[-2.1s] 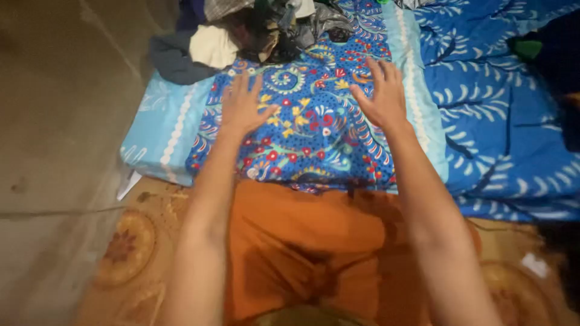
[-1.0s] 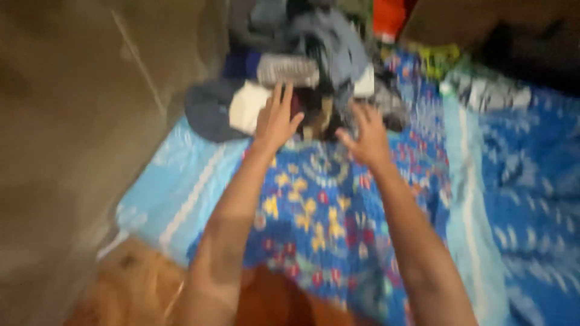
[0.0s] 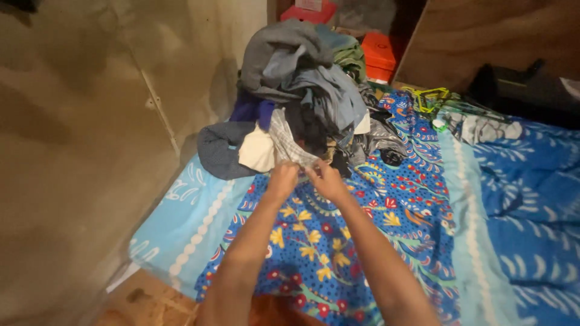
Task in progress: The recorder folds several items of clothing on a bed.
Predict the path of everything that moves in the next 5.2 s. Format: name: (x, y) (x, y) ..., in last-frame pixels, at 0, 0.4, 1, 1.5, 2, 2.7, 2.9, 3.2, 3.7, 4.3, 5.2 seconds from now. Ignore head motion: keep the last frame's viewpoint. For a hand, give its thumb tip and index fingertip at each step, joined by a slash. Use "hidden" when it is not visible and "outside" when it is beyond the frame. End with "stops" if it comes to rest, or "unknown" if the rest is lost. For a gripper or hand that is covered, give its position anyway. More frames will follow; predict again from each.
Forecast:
white plaid garment: (288, 145) (292, 180) (344, 258) (398, 286) (363, 284) (363, 265) (367, 267) (365, 274) (360, 266) (354, 264) (378, 271)
left hand: (294, 172)/(296, 170) (347, 247)/(351, 242) (384, 288)/(391, 284) (335, 266)/(334, 255) (306, 261)/(306, 247) (300, 269)/(307, 258) (301, 264)/(305, 261) (314, 279)/(319, 256) (293, 251)/(282, 236) (291, 242)/(285, 237) (344, 250)/(351, 256)
right hand: (307, 170)/(313, 166) (321, 213)/(331, 198) (430, 297)/(424, 285) (474, 311)/(488, 291) (447, 299)/(447, 290) (443, 308)/(440, 296) (456, 309)/(451, 300) (429, 300)/(429, 278) (377, 275)/(387, 252) (345, 244)/(335, 234) (346, 262)/(355, 242)

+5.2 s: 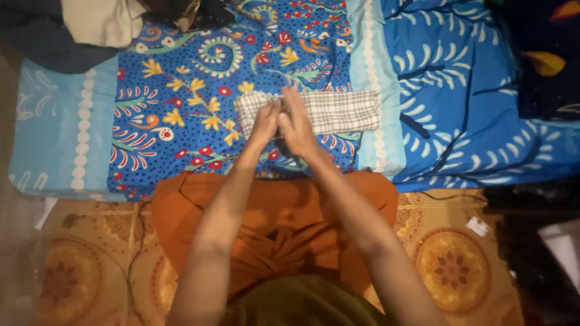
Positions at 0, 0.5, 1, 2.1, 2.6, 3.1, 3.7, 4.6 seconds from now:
white plaid garment: (315, 112) (323, 117) (323, 116) (324, 118) (329, 121) (286, 123) (298, 124) (318, 108)
left hand: (277, 102)/(287, 106) (271, 116)/(257, 112) (279, 116)/(261, 102) (314, 119)/(299, 112) (315, 122)/(310, 117) (275, 124)/(268, 114) (292, 126)/(278, 114) (312, 109)/(309, 94)
right hand: (280, 114)/(286, 89) (291, 124)/(301, 99) (292, 118)/(290, 105) (348, 109)/(351, 86) (320, 117)/(333, 95) (307, 114)/(322, 105) (319, 115)/(334, 110) (345, 105)/(345, 95)

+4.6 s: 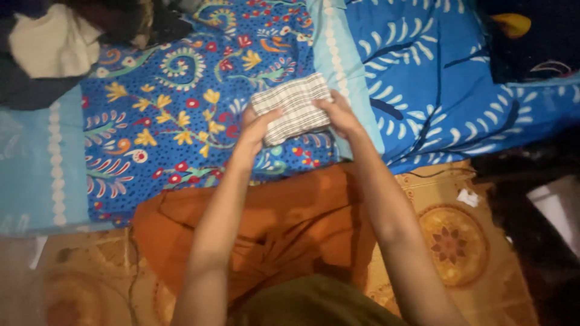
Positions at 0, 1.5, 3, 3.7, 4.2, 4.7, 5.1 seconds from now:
white plaid garment: (293, 108) (390, 90) stops
khaki trousers: (143, 25) (143, 25) (157, 12) (141, 25) (149, 47) (161, 55) (185, 67)
black patterned garment: (170, 28) (170, 28) (170, 28) (166, 42) (194, 80) (202, 76) (232, 109)
left hand: (282, 111)/(277, 96) (284, 78)/(265, 58) (169, 44)/(161, 30) (177, 79)/(176, 77) (196, 115)/(194, 115) (181, 102)/(164, 89) (173, 71)/(152, 62)
right hand: (314, 102)/(315, 92) (330, 69)/(336, 48) (182, 39)/(178, 27) (200, 67)/(203, 63) (223, 100)/(228, 97) (217, 91)/(220, 75) (185, 61)/(193, 24)

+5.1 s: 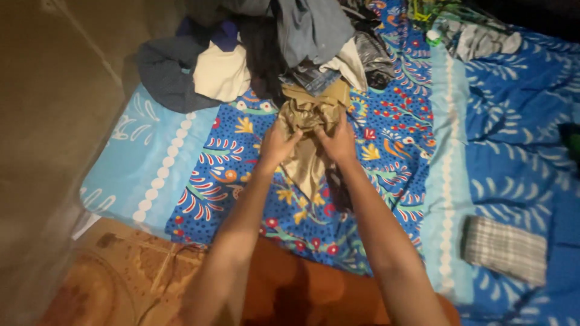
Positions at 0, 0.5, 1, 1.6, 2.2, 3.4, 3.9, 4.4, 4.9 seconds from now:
white plaid garment: (505, 250) (505, 250) (505, 250) (505, 250) (500, 217) (559, 228) outside outside outside
khaki trousers: (310, 131) (314, 136) (326, 146) (346, 173) (346, 173) (346, 173) (346, 173) (346, 173) (351, 188)
left hand: (301, 132)/(287, 117) (306, 161)/(303, 148) (341, 214)/(340, 212) (372, 186)/(370, 184) (473, 221)/(458, 203) (531, 227)/(538, 209) (579, 285)/outside (539, 259)/(554, 238) (389, 172)/(389, 141)
right hand: (317, 129)/(341, 105) (330, 140)/(332, 131) (372, 191)/(375, 191) (420, 190)/(425, 184) (518, 233)/(534, 236) (565, 242)/(565, 241) outside outside (419, 186)/(425, 178)

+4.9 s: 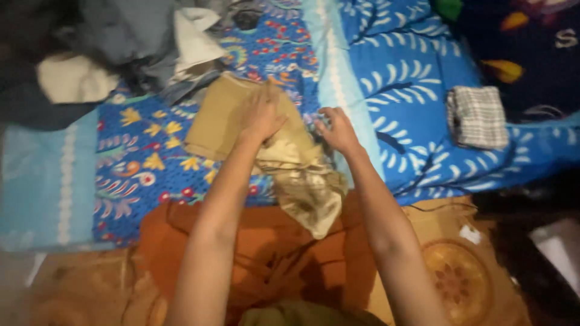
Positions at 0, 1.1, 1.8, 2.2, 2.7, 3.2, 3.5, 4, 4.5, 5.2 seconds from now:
khaki trousers: (267, 145) (244, 103) (223, 124) (218, 120) (253, 105) (248, 102) (247, 106) (270, 135) (243, 103) (248, 112)
left hand: (287, 117)/(274, 86) (75, 115)/(72, 106) (230, 152)/(221, 149) (290, 114)/(292, 118) (269, 155)/(263, 119) (199, 134)/(202, 128) (176, 140)/(180, 133) (139, 173)/(153, 168) (104, 130)/(107, 109) (109, 152)/(104, 138)
right hand: (318, 120)/(322, 110) (344, 66)/(343, 61) (300, 137)/(300, 123) (298, 139)/(303, 111) (380, 78)/(389, 76) (340, 137)/(339, 105) (356, 135)/(364, 119) (395, 118)/(395, 116) (385, 68)/(381, 49) (374, 115)/(371, 122)

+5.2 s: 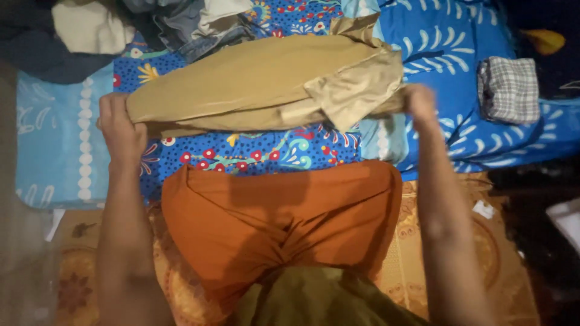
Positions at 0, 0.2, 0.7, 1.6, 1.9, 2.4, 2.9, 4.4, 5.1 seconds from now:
khaki trousers: (276, 83) (274, 92) (278, 117) (281, 125) (276, 128) (273, 114) (262, 71) (257, 81) (253, 83)
left hand: (136, 118)/(131, 102) (155, 138)/(151, 122) (156, 137)/(138, 136) (149, 139)/(114, 121) (190, 137)/(182, 112) (143, 104)/(143, 100) (205, 126)/(202, 112) (126, 129)/(119, 127) (129, 122)/(109, 115)
right hand: (410, 91)/(406, 99) (449, 89)/(453, 94) (405, 70)/(417, 70) (421, 128)/(437, 107) (391, 99)/(408, 79) (431, 68)/(435, 70) (370, 91)/(377, 76) (372, 121)/(375, 105) (257, 121)/(251, 99)

